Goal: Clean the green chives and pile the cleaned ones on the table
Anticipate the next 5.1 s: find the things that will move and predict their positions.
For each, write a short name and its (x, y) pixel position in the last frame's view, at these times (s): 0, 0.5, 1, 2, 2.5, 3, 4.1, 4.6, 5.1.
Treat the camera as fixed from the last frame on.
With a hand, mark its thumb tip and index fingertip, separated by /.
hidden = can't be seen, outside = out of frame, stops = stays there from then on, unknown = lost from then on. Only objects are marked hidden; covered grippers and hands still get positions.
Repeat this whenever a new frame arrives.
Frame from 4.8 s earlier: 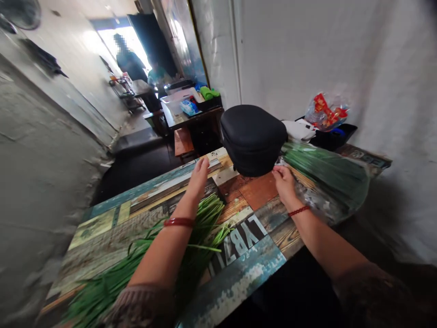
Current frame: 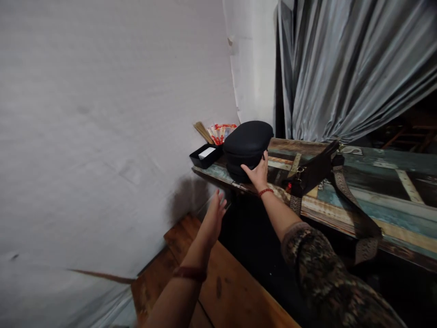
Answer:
black zippered case: (247, 149) (224, 183) hidden hidden hidden hidden hidden hidden hidden
left hand: (215, 196)/(218, 190) outside unknown
right hand: (244, 165)/(265, 152) (154, 298)/(155, 276) unknown

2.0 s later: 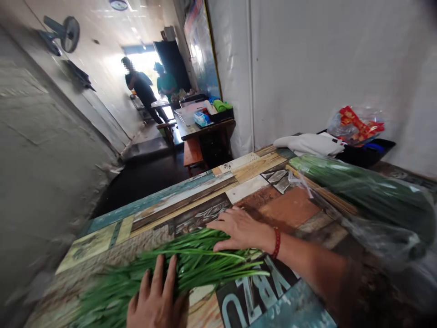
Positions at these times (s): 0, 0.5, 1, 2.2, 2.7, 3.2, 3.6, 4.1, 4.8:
large pile of loose green chives: (179, 264) (232, 255) (269, 270) (235, 223) (224, 212) (226, 221) stops
left hand: (182, 284)/(178, 254) (223, 308)/(214, 279) outside (268, 251)/(263, 229) (255, 222)/(259, 203) (266, 218)/(268, 214) (266, 240)/(265, 238) (278, 267)/(278, 259) (250, 292)/(244, 276)
right hand: (217, 252)/(211, 225) (288, 237)/(276, 216) outside unknown

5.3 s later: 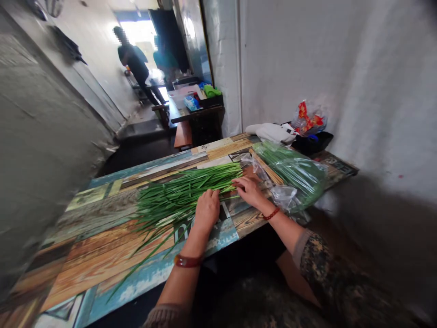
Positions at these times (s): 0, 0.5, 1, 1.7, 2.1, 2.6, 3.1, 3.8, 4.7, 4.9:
left hand: (219, 197)/(219, 192) (216, 199)/(219, 197) (212, 198)/(215, 195) (217, 203)/(217, 201) (219, 192)/(221, 190) (211, 194)/(213, 195) (219, 198)/(218, 196) (210, 195)/(213, 191) (209, 197)/(212, 192) (214, 199)/(218, 196)
right hand: (239, 187)/(231, 181) (233, 191)/(228, 189) (245, 172)/(241, 170) (237, 176)/(235, 178) (239, 175)/(237, 178) (230, 193)/(229, 191) (228, 190)/(227, 191) (227, 195)/(228, 196) (229, 194)/(230, 194) (223, 196)/(224, 196)

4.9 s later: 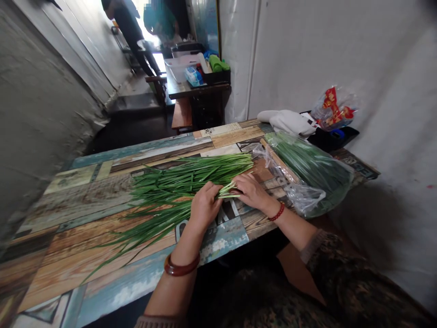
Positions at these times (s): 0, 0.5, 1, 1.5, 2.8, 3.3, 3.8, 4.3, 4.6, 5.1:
small bunch of green chives: (176, 215) (178, 214) (173, 216) (170, 218) (166, 220) (170, 219) (172, 214) (174, 211) (175, 213) (170, 212)
left hand: (221, 195)/(225, 191) (220, 195)/(225, 190) (207, 190)/(211, 184) (207, 188)/(210, 185) (205, 192)/(210, 187) (217, 199)/(218, 199) (211, 190)/(215, 189) (213, 192)/(221, 182) (218, 191)/(225, 187) (210, 182)/(212, 182)
right hand: (231, 193)/(232, 192) (232, 188)/(233, 189) (234, 186)/(234, 186) (234, 189)/(234, 187) (222, 177)/(221, 178) (246, 164)/(241, 162) (240, 176)/(238, 179) (238, 183)/(237, 184) (235, 181)/(235, 184) (235, 179)/(234, 182)

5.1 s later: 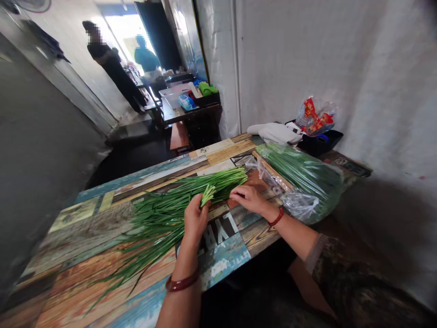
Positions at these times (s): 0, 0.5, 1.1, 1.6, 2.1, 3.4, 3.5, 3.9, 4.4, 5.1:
small bunch of green chives: (171, 237) (169, 240) (170, 239) (176, 237) (178, 234) stops
left hand: (207, 201)/(210, 201) (205, 201)/(208, 200) (207, 202)/(211, 200) (219, 209)/(224, 203) (215, 210)/(221, 202) (221, 209)/(228, 205) (221, 210)/(228, 205) (221, 209)/(227, 206) (220, 209)/(226, 205) (217, 209)/(224, 204)
right hand: (232, 195)/(231, 198) (225, 206)/(223, 204) (227, 196)/(226, 197) (235, 189)/(232, 189) (246, 191)/(246, 190) (241, 195)/(240, 194) (241, 196)/(242, 194) (241, 198)/(242, 198) stops

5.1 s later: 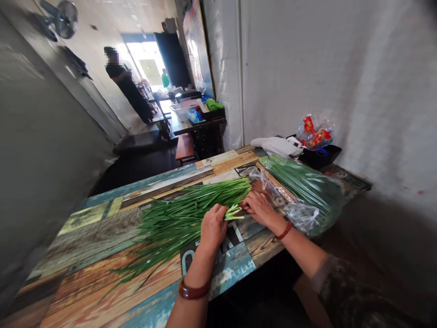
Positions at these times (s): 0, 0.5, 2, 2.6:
right hand: (249, 207)/(246, 207) (237, 213)/(234, 212) (240, 202)/(240, 205) (239, 201)/(239, 204)

